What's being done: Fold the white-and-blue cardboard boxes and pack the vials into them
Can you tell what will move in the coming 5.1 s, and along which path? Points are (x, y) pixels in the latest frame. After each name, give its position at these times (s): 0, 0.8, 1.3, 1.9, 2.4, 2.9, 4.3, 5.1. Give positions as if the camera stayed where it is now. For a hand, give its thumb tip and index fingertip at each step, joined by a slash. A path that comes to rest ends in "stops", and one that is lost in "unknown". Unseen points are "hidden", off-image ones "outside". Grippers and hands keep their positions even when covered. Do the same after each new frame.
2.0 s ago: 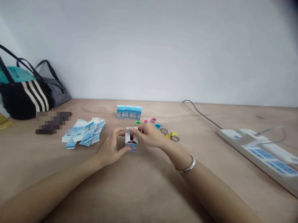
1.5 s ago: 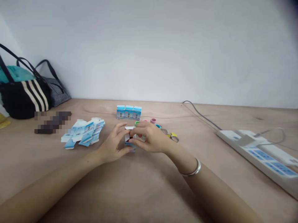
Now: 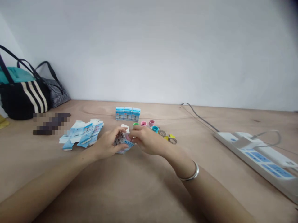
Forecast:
white-and-blue cardboard box: (124, 142) (124, 141) (119, 140) (125, 144) (125, 147) (127, 149) (128, 147) (88, 114)
clear vial with pink cap: (128, 136) (137, 131) (137, 136) stops
key ring with yellow tag: hidden (141, 155) (141, 155) (163, 145) (164, 146) stops
left hand: (126, 145)/(126, 132) (125, 146)/(130, 130) (121, 144)/(126, 133) (123, 147)/(130, 140) (121, 155)/(121, 147) (120, 148)/(119, 144) (118, 145)/(128, 141) (85, 122)/(85, 121)
right hand: (134, 138)/(131, 141) (146, 126)/(145, 128) (140, 136)/(143, 135) (163, 144)/(164, 145) (137, 144)/(140, 143) (131, 157)/(130, 150) (137, 147)/(129, 141) (137, 147)/(136, 147)

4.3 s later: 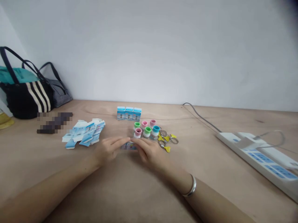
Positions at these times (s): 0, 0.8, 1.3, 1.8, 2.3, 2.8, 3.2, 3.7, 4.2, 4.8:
white-and-blue cardboard box: (129, 146) (90, 114) (88, 128) stops
white-and-blue cardboard box: (137, 115) (137, 115) (137, 115) (137, 115) (138, 112) (132, 115) (130, 121) (133, 134) (131, 148) (129, 147)
white-and-blue cardboard box: (129, 113) (129, 113) (129, 113) (129, 113) (131, 111) (123, 120) (121, 126) (120, 122) stops
white-and-blue cardboard box: (121, 113) (121, 113) (121, 113) (121, 113) (117, 114) (115, 114) (109, 117) (110, 122) stops
clear vial with pink cap: (138, 133) (138, 133) (138, 133) (139, 128) stops
clear vial with blue cap: (156, 131) (156, 131) (156, 131) (155, 126) stops
left hand: (120, 144)/(129, 140) (87, 122)/(88, 120) (117, 138)/(118, 127) (139, 137)/(139, 128) (135, 114)/(132, 104) (135, 115)/(130, 110) (128, 122)/(126, 114) (129, 136)/(128, 127) (128, 152)/(127, 132) (130, 154)/(131, 134)
right hand: (138, 146)/(131, 140) (138, 147)/(137, 146) (136, 147)/(139, 147) (142, 139)/(143, 137) (142, 141)/(141, 139) (142, 141)/(141, 139) (142, 141)/(141, 139) (136, 149)/(140, 128) (132, 146)/(130, 140) (134, 142)/(130, 142)

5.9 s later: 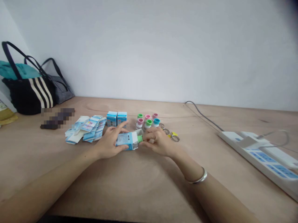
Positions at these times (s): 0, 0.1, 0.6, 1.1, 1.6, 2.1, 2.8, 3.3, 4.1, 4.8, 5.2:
white-and-blue cardboard box: (126, 141) (123, 139) (123, 139) (122, 140) (129, 142) (132, 144) (133, 146) (131, 144) (93, 122) (92, 125) (92, 125)
white-and-blue cardboard box: (122, 118) (122, 118) (122, 118) (122, 118) (122, 118) (122, 118) (122, 118) (122, 118) (122, 118) (122, 120) (132, 133)
clear vial with green cap: (137, 139) (144, 137) (156, 131) stops
key ring with yellow tag: hidden (137, 143) (137, 143) (150, 143) (158, 141) (163, 139) stops
left hand: (126, 145)/(128, 122) (124, 143)/(126, 121) (121, 145)/(128, 128) (118, 145)/(126, 131) (123, 147)/(130, 134) (123, 139)/(128, 134) (124, 147)/(132, 143) (125, 139)/(126, 140) (87, 126)/(89, 125) (124, 122)/(123, 112) (134, 135)/(133, 126)
right hand: (141, 142)/(145, 145) (148, 136)/(152, 140) (154, 130)/(156, 127) (153, 145)/(157, 148) (140, 134)/(142, 132) (136, 150)/(136, 143) (139, 150)/(132, 143) (141, 139)/(138, 140) (139, 141)/(139, 124) (138, 145)/(135, 136) (135, 142)/(139, 127)

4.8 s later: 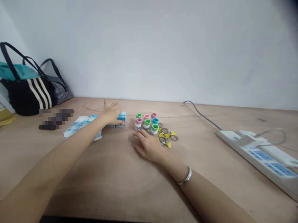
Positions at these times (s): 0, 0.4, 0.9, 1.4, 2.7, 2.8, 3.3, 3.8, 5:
white-and-blue cardboard box: (121, 120) (130, 133) (133, 141) (133, 144) (126, 144) (124, 143) (122, 144) (122, 143) (129, 144)
clear vial with blue cap: hidden hidden hidden hidden hidden (134, 141) (142, 138) (146, 132) (146, 130)
left hand: (123, 121)/(122, 112) (133, 135)/(131, 126) (132, 147)/(127, 132) (134, 151)/(132, 132) (129, 147)/(133, 131) (127, 146)/(132, 130) (126, 147)/(131, 132) (126, 148)/(131, 132) (126, 148)/(131, 138)
right hand: (136, 145)/(134, 136) (134, 142)/(138, 127) (135, 134)/(135, 135) (135, 138)/(132, 136) (136, 146)/(137, 148) (138, 144)/(137, 145) (148, 137)/(151, 138) (148, 129)/(148, 129) (136, 140)/(139, 133)

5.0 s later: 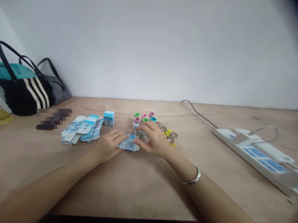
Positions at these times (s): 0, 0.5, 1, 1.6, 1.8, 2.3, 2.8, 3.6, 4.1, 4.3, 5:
white-and-blue cardboard box: (127, 142) (128, 142) (127, 144) (126, 144) (127, 146) (123, 147) (79, 115) (76, 121) (74, 125) stops
white-and-blue cardboard box: (109, 118) (109, 118) (109, 118) (109, 118) (109, 118) (109, 118) (109, 118) (115, 119) (131, 144) stops
left hand: (124, 147)/(129, 137) (125, 150)/(125, 136) (119, 138)/(124, 134) (122, 140)/(123, 138) (120, 140)/(123, 141) (123, 141)/(125, 140) (80, 116)/(76, 109) (116, 122)/(118, 114) (131, 145)/(127, 131) (130, 145)/(124, 133) (130, 149)/(128, 131)
right hand: (134, 139)/(137, 131) (129, 149)/(129, 135) (130, 150)/(125, 139) (136, 137)/(133, 133) (136, 141)/(136, 143) (133, 143)/(133, 133) (134, 138)/(135, 125) (135, 142)/(136, 140) (131, 143)/(128, 132) (132, 140)/(129, 133) (133, 135)/(131, 136)

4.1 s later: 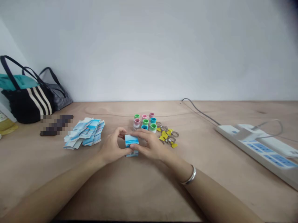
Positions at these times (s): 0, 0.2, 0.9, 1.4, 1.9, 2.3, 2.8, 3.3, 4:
white-and-blue cardboard box: (132, 146) (132, 145) (131, 145) (131, 147) (126, 145) (125, 144) (121, 144) (121, 143) (126, 141)
clear vial with green cap: hidden hidden hidden (131, 142) (134, 142) (137, 139) (139, 133) (135, 130) (135, 130)
left hand: (132, 146)/(127, 132) (131, 147)/(125, 135) (131, 151)/(129, 132) (132, 151)/(129, 136) (130, 150)/(132, 134) (128, 148)/(132, 132) (124, 147)/(129, 133) (122, 148)/(121, 132) (125, 148)/(128, 135)
right hand: (132, 144)/(129, 134) (132, 142)/(129, 135) (133, 137)/(131, 137) (137, 140)/(136, 139) (136, 145)/(137, 147) (143, 140)/(148, 142) (145, 131)/(147, 133) (141, 145)/(145, 144) (144, 130)/(146, 129)

